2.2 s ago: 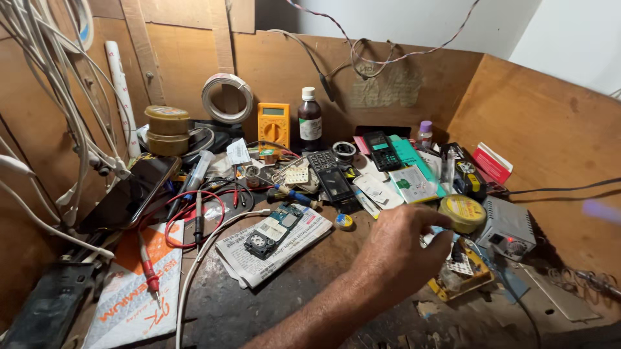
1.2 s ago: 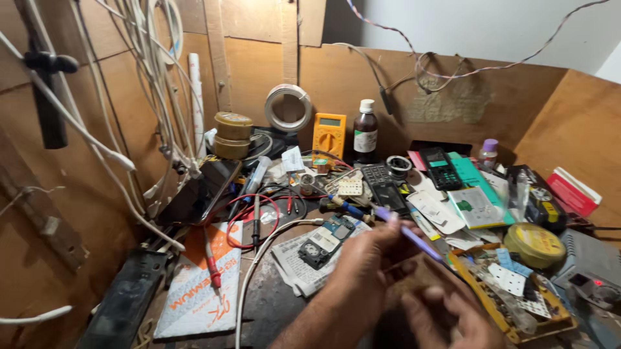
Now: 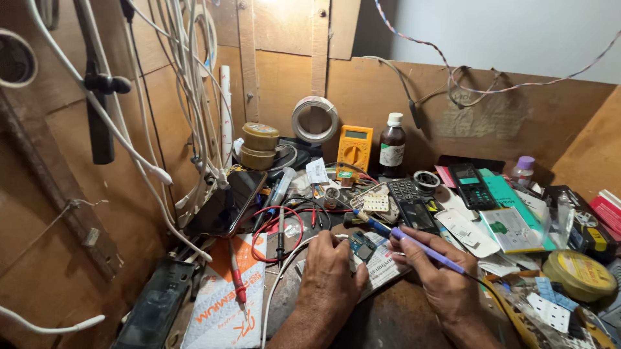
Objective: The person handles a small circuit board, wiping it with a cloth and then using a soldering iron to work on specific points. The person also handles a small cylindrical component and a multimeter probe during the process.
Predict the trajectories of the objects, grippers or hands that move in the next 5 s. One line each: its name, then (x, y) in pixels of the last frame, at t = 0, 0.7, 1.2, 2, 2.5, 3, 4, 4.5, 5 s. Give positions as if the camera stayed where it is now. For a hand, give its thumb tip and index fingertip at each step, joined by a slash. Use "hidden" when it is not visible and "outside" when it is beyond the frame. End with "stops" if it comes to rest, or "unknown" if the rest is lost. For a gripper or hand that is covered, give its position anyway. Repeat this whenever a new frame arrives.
purple soldering iron: (427, 250) (427, 264) (422, 264) stops
right hand: (409, 243)/(401, 232) (398, 256)/(399, 248) (395, 260)/(396, 249) stops

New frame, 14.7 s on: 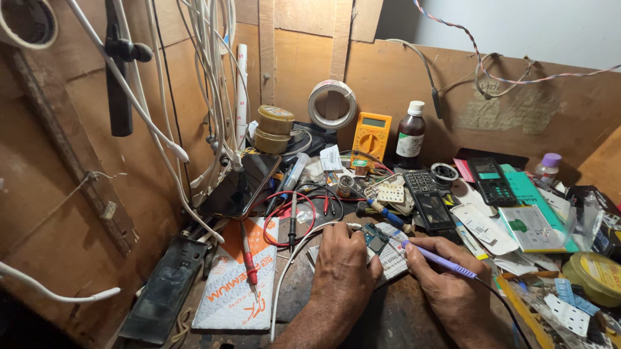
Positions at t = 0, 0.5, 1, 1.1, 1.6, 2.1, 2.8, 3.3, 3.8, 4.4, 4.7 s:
purple soldering iron: (439, 260) (439, 259) (440, 259) (440, 259) (463, 255) (481, 274) (490, 282) (497, 289) (441, 251) stops
small phone circuit board: (372, 245) (372, 246) (372, 245) (372, 245) (370, 245) (371, 243) (367, 244) (362, 237) stops
left hand: (374, 262)/(358, 248) (374, 263)/(357, 248) (373, 261)/(358, 249) (373, 262)/(358, 249) (372, 262)/(357, 249) (372, 260)/(358, 244) (369, 263)/(356, 247) (364, 250)/(350, 222) (371, 251)/(358, 230) (369, 253)/(355, 232) (369, 253)/(354, 235)
right hand: (409, 250)/(410, 239) (409, 251)/(409, 240) (410, 251)/(410, 241) (410, 251)/(410, 240) (432, 239)/(431, 231) (452, 252)/(444, 236) (493, 284)/(483, 271) (469, 266)/(466, 251) (414, 236)/(412, 234) (408, 242)/(410, 238) (404, 241)/(407, 239)

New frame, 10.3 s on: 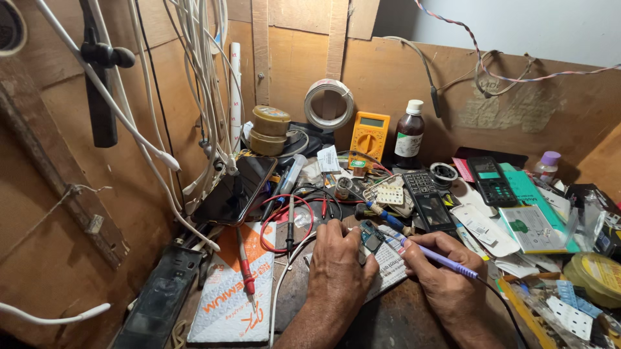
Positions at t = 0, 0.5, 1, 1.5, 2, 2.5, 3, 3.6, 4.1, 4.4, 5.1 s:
purple soldering iron: (438, 258) (439, 257) (438, 257) (459, 256) (468, 262) (458, 257) (445, 257) (440, 259) stops
small phone circuit board: (368, 242) (368, 242) (368, 242) (363, 243) (359, 252) (364, 245) stops
left hand: (371, 262)/(355, 239) (372, 261)/(355, 239) (371, 261)/(355, 240) (367, 259)/(351, 222) (359, 249)/(353, 233) (376, 254)/(355, 227) (371, 260)/(355, 227) (374, 261)/(354, 232) stops
right hand: (405, 246)/(405, 245) (406, 245)/(405, 244) (407, 244)/(407, 243) (432, 235)/(435, 227) (446, 234)/(438, 228) (425, 242)/(426, 230) (409, 247)/(407, 243) (403, 249)/(404, 245) stops

